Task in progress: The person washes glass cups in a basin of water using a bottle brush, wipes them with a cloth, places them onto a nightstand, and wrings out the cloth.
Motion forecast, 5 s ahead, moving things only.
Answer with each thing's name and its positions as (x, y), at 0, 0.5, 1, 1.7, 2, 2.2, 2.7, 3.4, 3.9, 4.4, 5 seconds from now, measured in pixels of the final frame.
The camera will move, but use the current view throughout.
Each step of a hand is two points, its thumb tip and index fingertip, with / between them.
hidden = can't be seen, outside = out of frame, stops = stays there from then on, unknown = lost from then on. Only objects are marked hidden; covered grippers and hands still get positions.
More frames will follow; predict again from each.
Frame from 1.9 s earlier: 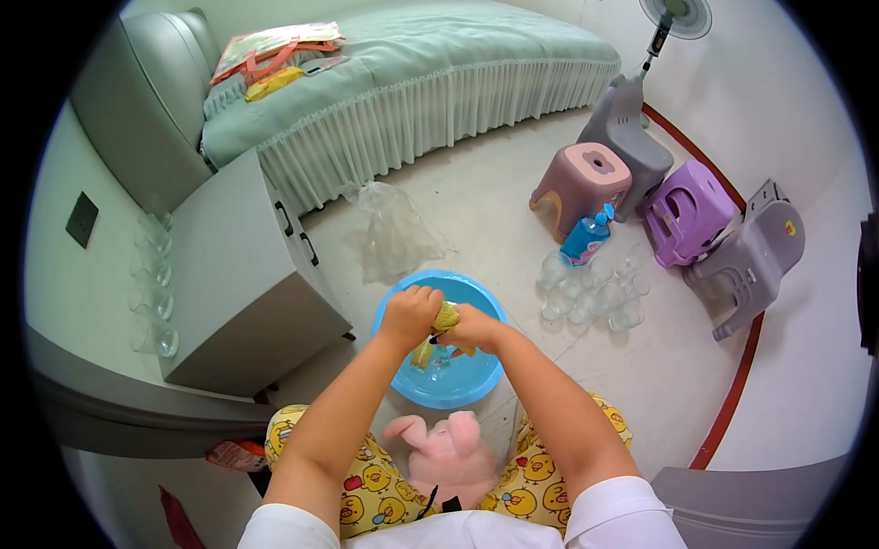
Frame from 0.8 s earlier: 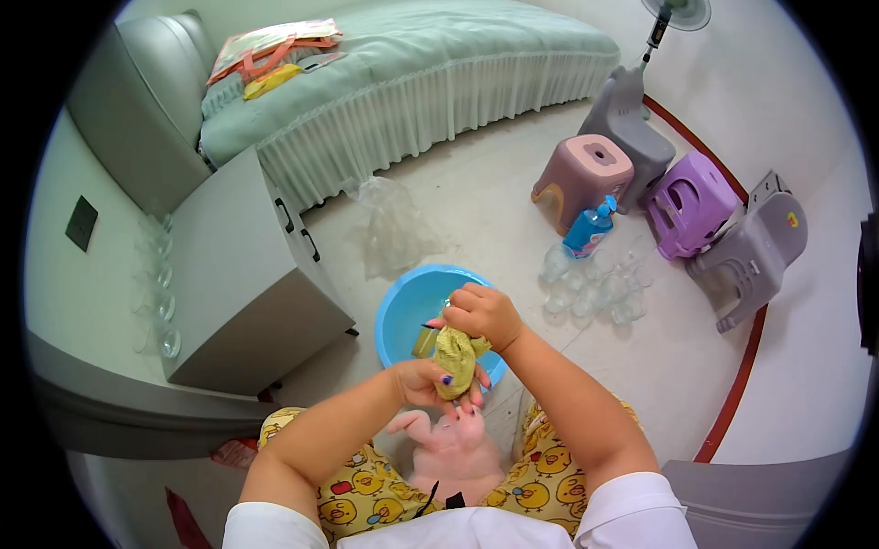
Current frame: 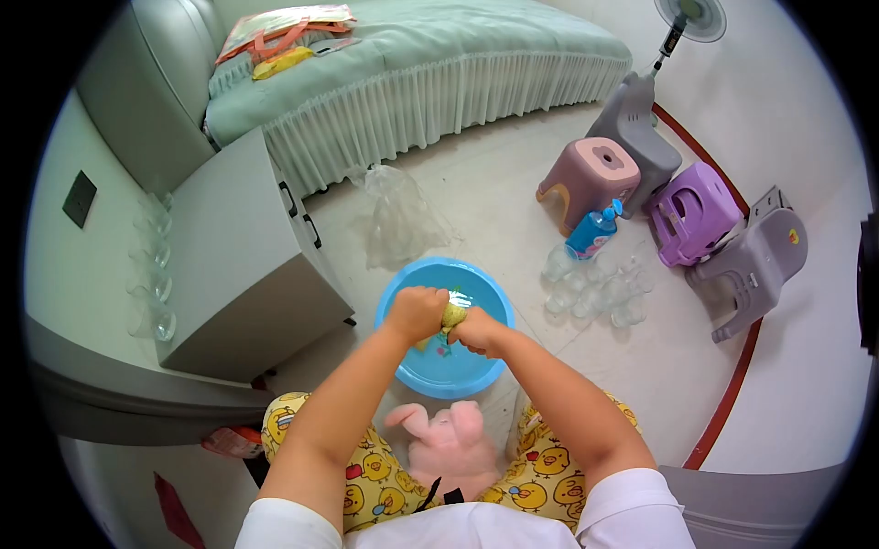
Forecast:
yellow cloth: (452, 316) (453, 313) (444, 309) (427, 315) (420, 318) (451, 322) (438, 349) (424, 322) (412, 364) (337, 291) (234, 239)
left hand: (440, 308)/(437, 306) (441, 305)/(436, 304) (438, 326)/(435, 294) (403, 315)/(398, 291) (403, 300)/(405, 306) (422, 315)/(422, 320) (433, 324)/(439, 305) (354, 331)/(345, 303) (334, 349)/(336, 349) (292, 341)/(295, 328) (229, 319)/(222, 308)
right hand: (450, 343)/(455, 337) (449, 340)/(455, 332) (459, 321)/(464, 305) (441, 318)/(435, 316) (460, 321)/(452, 320) (500, 297)/(489, 308) (463, 327)/(454, 312) (509, 331)/(507, 312) (453, 353)/(438, 352) (303, 307)/(312, 283) (160, 332)/(153, 288)

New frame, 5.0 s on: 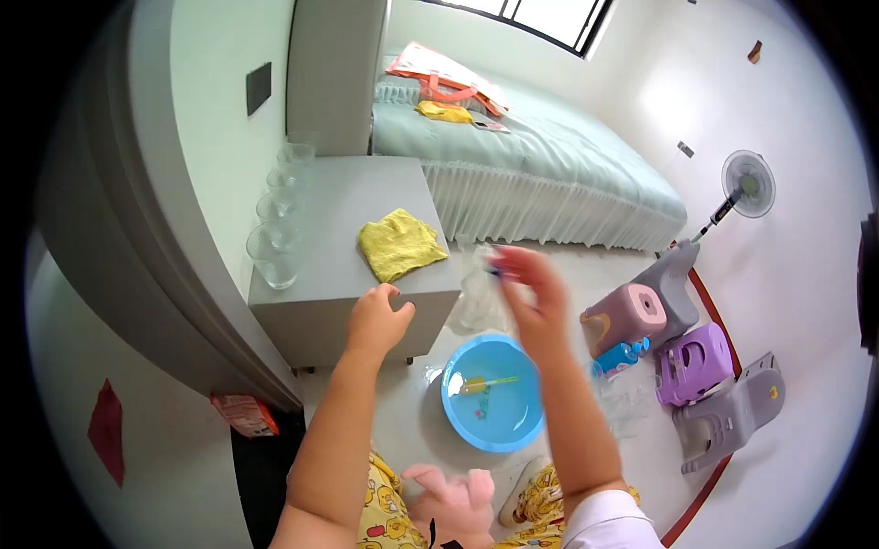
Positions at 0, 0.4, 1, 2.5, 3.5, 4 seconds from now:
clear glass cup: (574, 407) (574, 407) (574, 407) (574, 407) (580, 406) (587, 393)
left hand: (407, 308)/(392, 295) (480, 348)/(469, 331) (531, 375)/(526, 361) (545, 386)/(542, 376) (517, 393)/(515, 384) (481, 383)/(483, 377)

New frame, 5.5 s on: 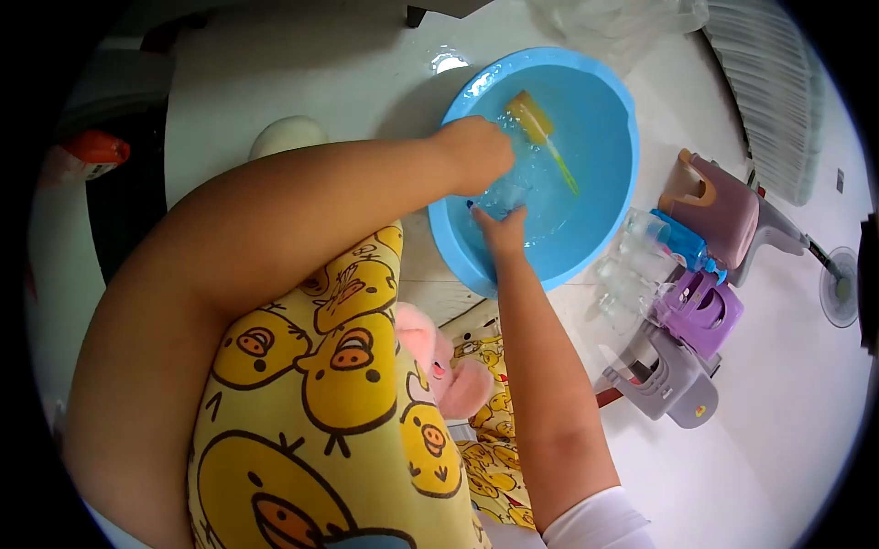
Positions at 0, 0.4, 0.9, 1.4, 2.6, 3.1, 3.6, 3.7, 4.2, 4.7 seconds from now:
clear glass cup: (500, 195) (542, 196) (523, 180) (521, 178) (508, 207) (530, 183) (547, 211) (544, 213) (538, 217) (517, 186)
left hand: (479, 171)/(483, 166) (485, 174)/(483, 169) (484, 172)/(483, 167) (483, 174)/(483, 169) (477, 170)/(479, 168) (487, 167)/(510, 152) (486, 166)/(505, 154) (484, 165)/(503, 155) (485, 167)/(497, 158) (482, 164)/(496, 158)
right hand: (474, 205)/(521, 196) (517, 194)/(564, 208) (505, 198)/(547, 181) (502, 192)/(532, 178) (494, 225)/(505, 206) (521, 217)/(536, 177) (553, 254)/(563, 202) (549, 255)/(558, 208) (534, 233)/(554, 218) (494, 198)/(535, 172)

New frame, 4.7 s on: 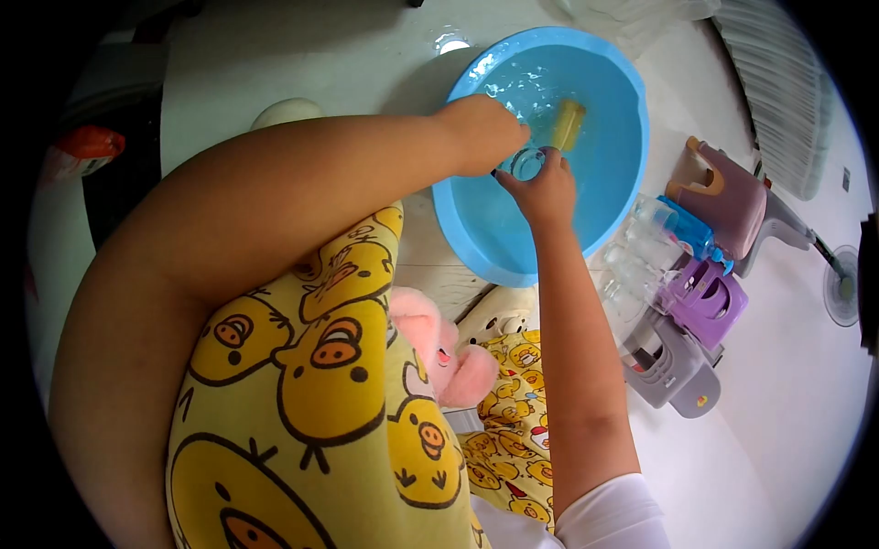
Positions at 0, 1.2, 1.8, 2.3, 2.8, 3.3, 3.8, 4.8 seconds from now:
clear glass cup: (525, 167) (534, 165) (525, 172) (527, 163) (512, 181) (518, 179) (521, 175) (521, 168)
left hand: (488, 145)/(502, 139) (487, 147)/(499, 141) (487, 148)/(495, 144) (473, 179)/(499, 138) (525, 197)/(526, 139) (534, 176)/(519, 141) (538, 165)/(514, 140) (543, 158)/(501, 147)
right hand: (500, 180)/(542, 153) (527, 164)/(548, 162) (513, 189)/(523, 164) (516, 178)/(510, 195) (525, 191)/(522, 208) (514, 194)/(519, 149) (499, 182)/(498, 150) (531, 170)/(524, 172)

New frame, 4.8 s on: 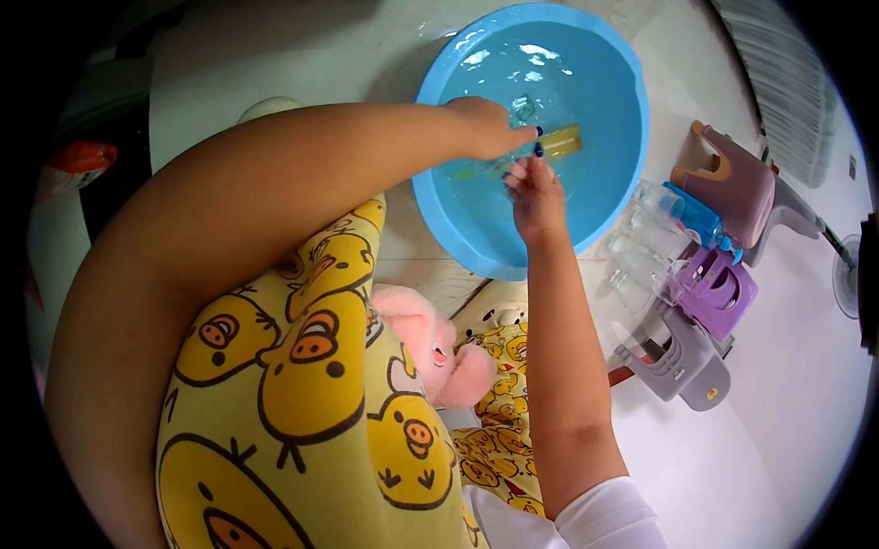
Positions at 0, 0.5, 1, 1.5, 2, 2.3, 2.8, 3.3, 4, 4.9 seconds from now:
clear glass cup: (514, 155) (497, 163) (484, 166) (493, 157) (491, 160) (500, 161) (505, 160) (506, 159) (509, 160) (515, 154)
left hand: (536, 143)/(493, 134) (496, 182)/(477, 125) (472, 157)/(493, 127) (461, 151)/(481, 126) (458, 153)/(473, 140) (461, 146)/(478, 137) (460, 148)/(470, 145) stops
right hand: (525, 157)/(518, 160) (511, 156)/(498, 169) (502, 159)/(489, 139) (495, 152)/(488, 145) (492, 160)/(485, 149) (497, 169)/(491, 157) (499, 167)/(496, 154) (505, 162)/(502, 151) (501, 172)/(499, 168) (529, 158)/(524, 162)

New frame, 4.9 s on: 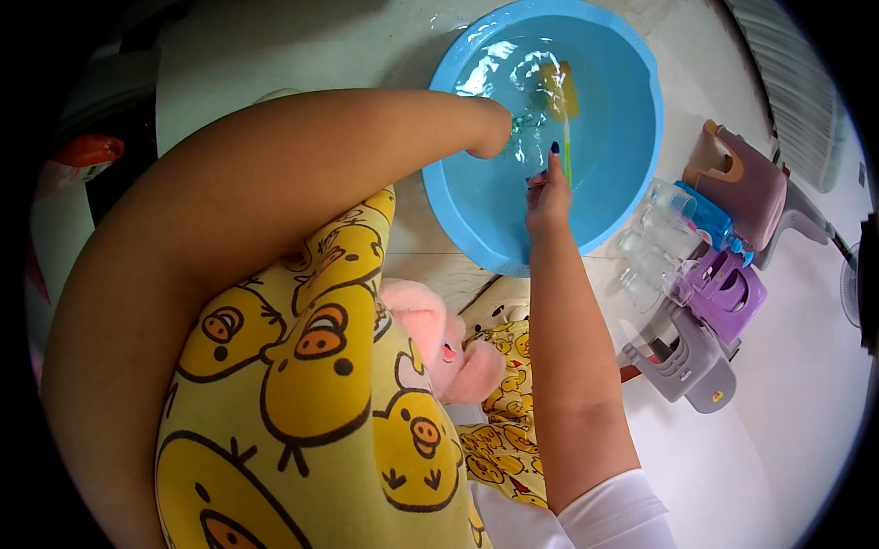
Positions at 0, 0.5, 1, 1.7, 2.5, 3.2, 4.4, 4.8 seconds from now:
clear glass cup: (529, 148) (529, 148) (533, 143) (540, 157) (556, 152) (545, 143) (528, 140) (536, 138)
right hand: (543, 153)/(537, 157) (553, 157)/(544, 155) (567, 157)/(548, 168) (568, 153)/(552, 174) (592, 165)/(571, 181) (543, 152)/(530, 158) (571, 135)/(552, 137) (529, 139)/(540, 121)

